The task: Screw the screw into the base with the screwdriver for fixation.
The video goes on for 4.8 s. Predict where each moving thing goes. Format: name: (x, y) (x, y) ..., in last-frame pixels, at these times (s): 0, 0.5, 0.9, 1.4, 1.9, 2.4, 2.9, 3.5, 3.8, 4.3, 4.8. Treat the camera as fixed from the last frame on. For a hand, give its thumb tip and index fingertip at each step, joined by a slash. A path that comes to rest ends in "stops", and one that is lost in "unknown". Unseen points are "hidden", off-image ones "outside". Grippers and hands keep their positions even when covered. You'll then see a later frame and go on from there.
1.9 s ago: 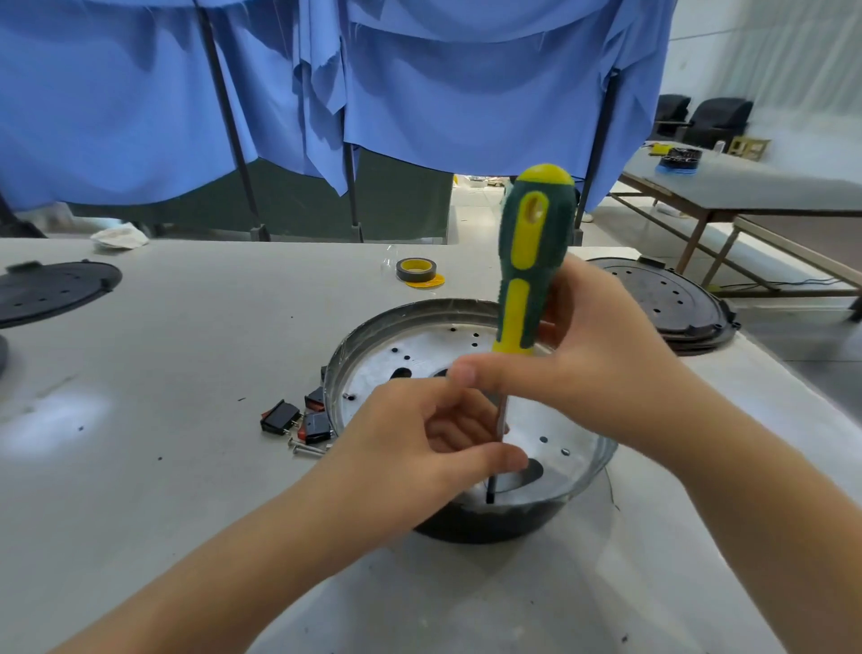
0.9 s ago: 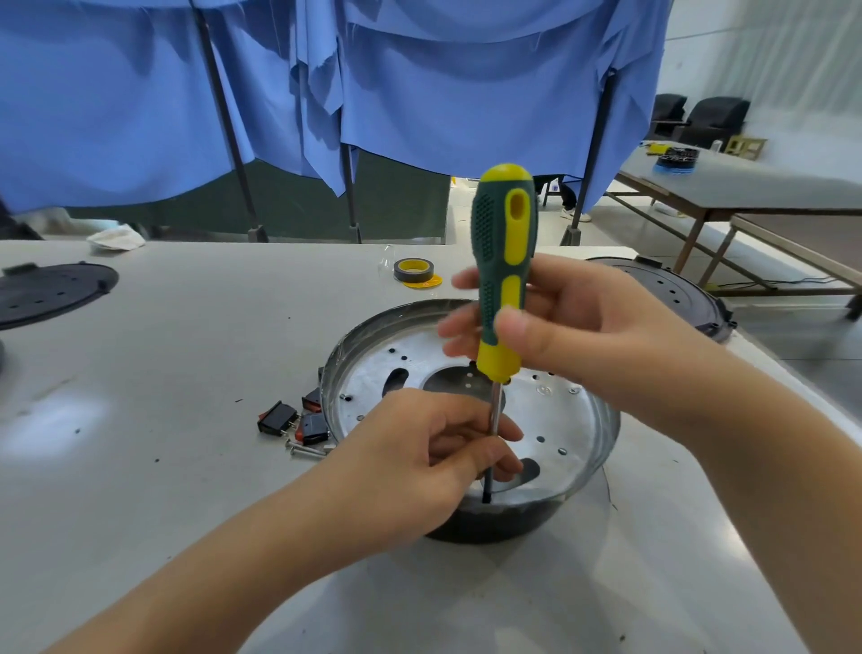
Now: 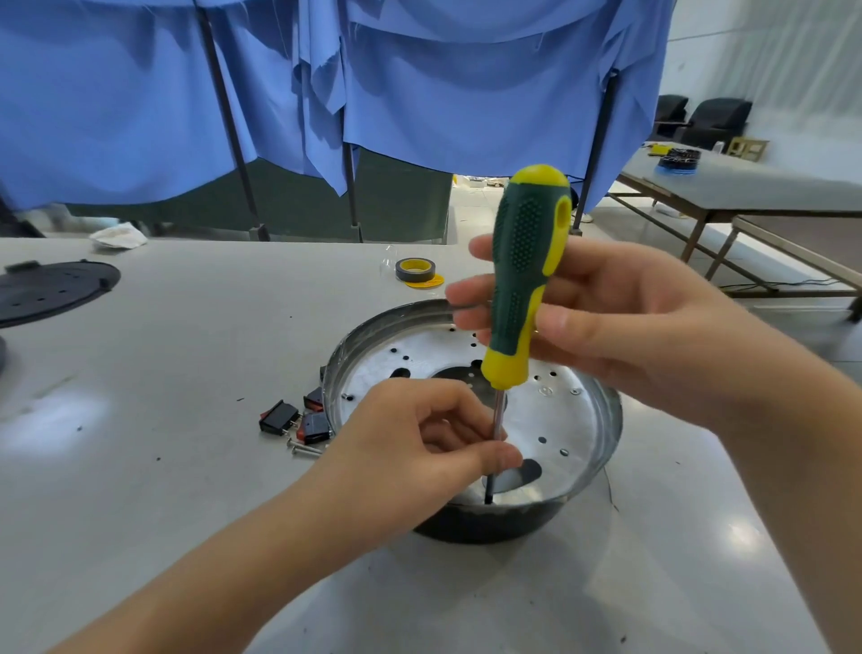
green and yellow screwdriver: (513, 324) (514, 312) (502, 323) (485, 318) (491, 320) (511, 325) (505, 330) (490, 315) (493, 321) (505, 310) (618, 281)
left hand: (519, 462)/(511, 452) (528, 460)/(515, 446) (518, 454)/(523, 451) (501, 442)/(505, 443) (495, 440)/(509, 441) (495, 446)/(516, 447) (508, 453)/(517, 458) (497, 439)/(515, 441) (500, 441)/(519, 441) (496, 432)/(519, 430) (452, 368)/(474, 352)
right hand: (529, 319)/(472, 266) (488, 350)/(483, 286) (504, 362)/(474, 300) (499, 339)/(459, 277) (463, 358)/(484, 303) (511, 358)/(461, 297) (486, 379)/(484, 303) (458, 343)/(479, 297) (493, 339)/(452, 293) (459, 326)/(509, 292) (566, 268)/(566, 267)

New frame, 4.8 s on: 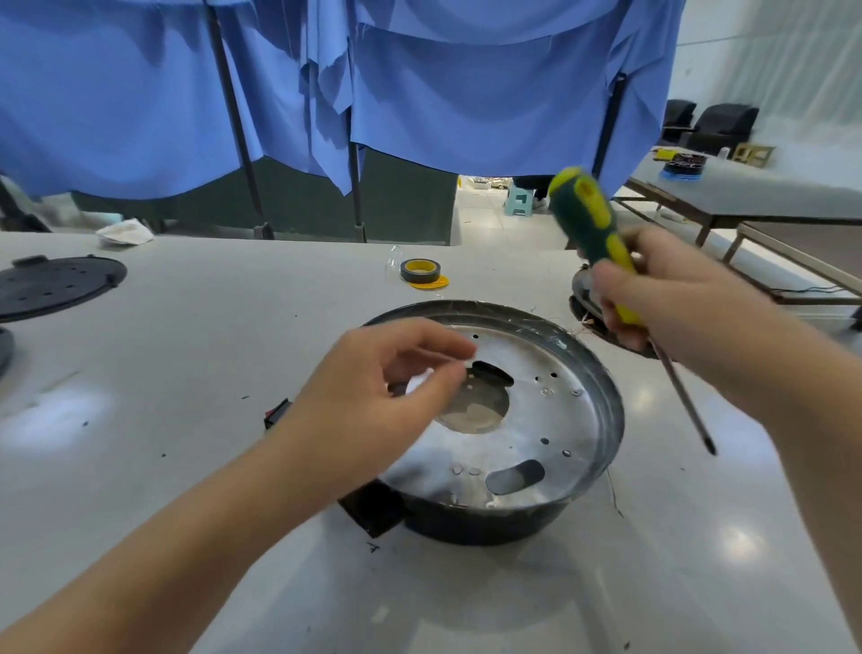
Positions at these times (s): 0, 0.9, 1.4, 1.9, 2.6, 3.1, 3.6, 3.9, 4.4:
green and yellow screwdriver: (626, 286) (608, 335) (619, 366) (610, 340) (610, 340) (609, 341) (583, 347) stops
round black base with metal plate: (478, 419) (500, 430) (492, 414) (500, 408) (502, 411) (498, 411) (471, 440) stops
silver screw: hidden hidden hidden hidden hidden (333, 442) (427, 463) (462, 520) (455, 531)
left hand: (459, 370)/(481, 355) (367, 365)/(378, 347) (354, 373)/(371, 321) (338, 358)/(353, 363) (311, 455)/(315, 450) (319, 430)/(319, 440) (436, 451)/(430, 434) (475, 491)/(474, 495) (480, 507)/(474, 509)
right hand: (574, 272)/(573, 271) (575, 353)/(598, 361) (592, 392)/(633, 393) (588, 363)/(612, 370) (582, 362)/(602, 368) (582, 361)/(601, 368) (557, 367)/(576, 375) (557, 366)/(576, 374) (558, 366)/(583, 375)

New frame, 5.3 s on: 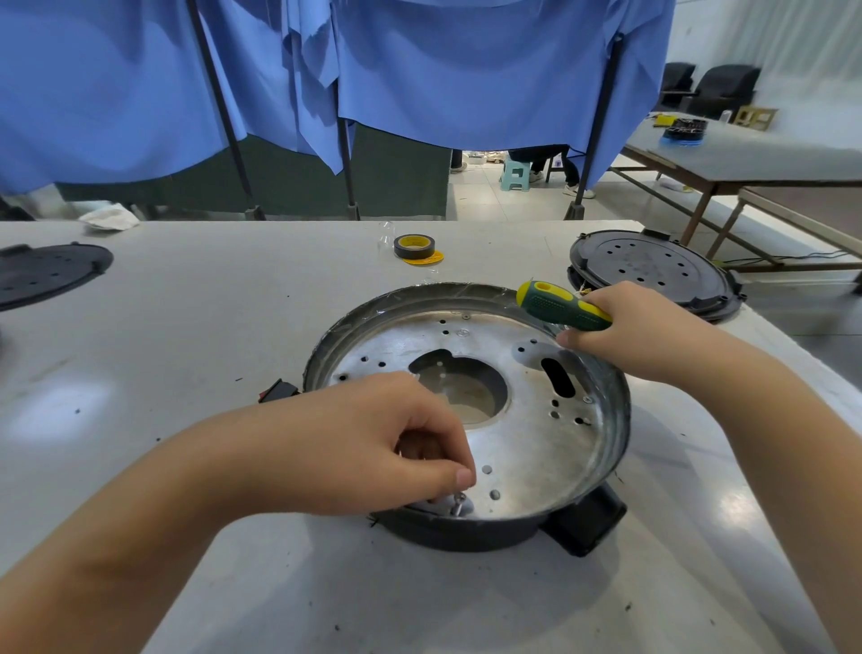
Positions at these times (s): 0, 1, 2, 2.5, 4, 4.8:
left hand: (475, 473)/(479, 492) (483, 496)/(467, 498) (492, 499)/(488, 504) (490, 501)/(480, 498) (487, 502)/(478, 496) (475, 489)/(484, 478)

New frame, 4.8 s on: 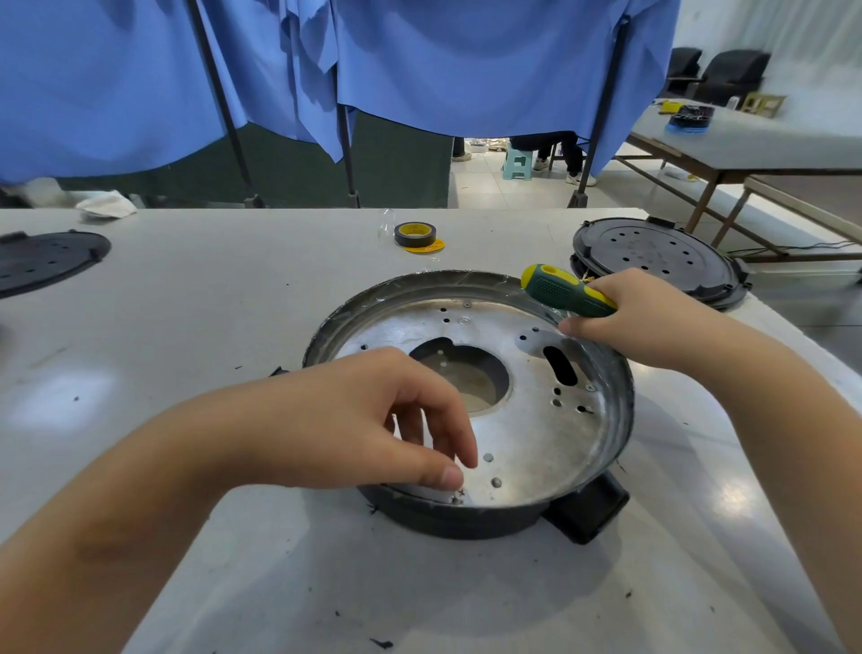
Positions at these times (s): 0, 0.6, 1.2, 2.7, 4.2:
green and yellow screwdriver: (587, 299) (586, 299) (587, 299) (632, 234) (499, 292)
left hand: (476, 477)/(486, 466) (480, 494)/(478, 491) (485, 496)/(468, 491) (472, 494)/(496, 497) (458, 439)/(487, 453)
right hand: (555, 325)/(579, 332) (555, 322)/(584, 331) (556, 322)/(583, 331) (582, 164)/(558, 212) (488, 222)/(450, 267)

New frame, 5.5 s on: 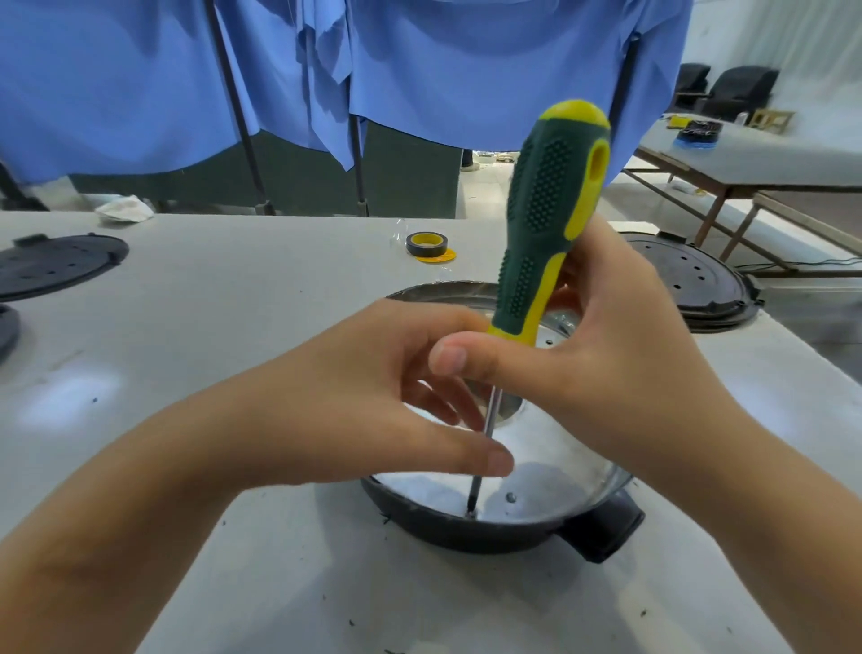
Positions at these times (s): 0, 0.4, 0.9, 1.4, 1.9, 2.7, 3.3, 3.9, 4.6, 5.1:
green and yellow screwdriver: (521, 297) (505, 299) (507, 302) (517, 299) (510, 306) (525, 308) (543, 299) (505, 301) (497, 309) (503, 297)
left hand: (506, 462)/(538, 396) (531, 449)/(513, 411) (509, 445)/(533, 406) (558, 427)/(515, 356) (509, 378)/(550, 340) (488, 376)/(554, 326) (530, 374)/(553, 341) (562, 430)/(540, 353) (481, 381)/(537, 357) (523, 406)/(509, 354)
right hand: (425, 346)/(500, 270) (462, 316)/(468, 274) (501, 350)/(472, 275) (440, 344)/(507, 279) (522, 319)/(473, 228) (514, 299)/(479, 231) (496, 325)/(479, 205) (440, 353)/(509, 276) (511, 315)/(457, 242) (428, 337)/(530, 251)

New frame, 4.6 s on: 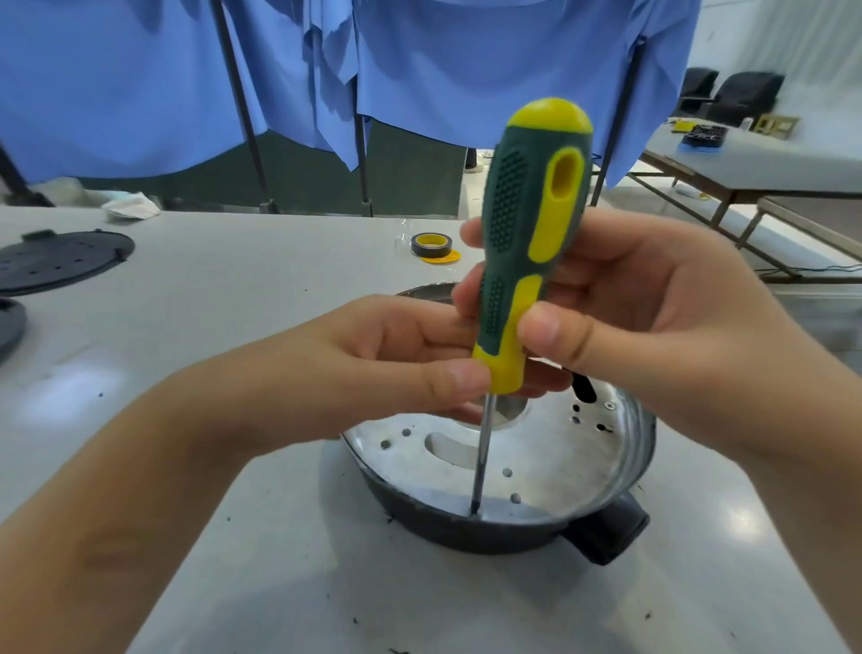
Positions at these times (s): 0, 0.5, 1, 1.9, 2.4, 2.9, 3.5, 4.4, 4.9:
left hand: (490, 382)/(546, 359) (532, 407)/(517, 355) (500, 394)/(553, 364) (505, 355)/(550, 335) (541, 417)/(521, 362) (499, 342)/(546, 332) (531, 374)/(548, 334) (517, 386)/(552, 349) (534, 383)/(543, 346)
right hand: (524, 316)/(469, 243) (440, 337)/(542, 253) (514, 335)/(474, 268) (523, 302)/(479, 220) (452, 333)/(542, 245) (511, 296)/(483, 223) (497, 295)/(474, 223) (480, 301)/(456, 237) (499, 308)/(477, 232)

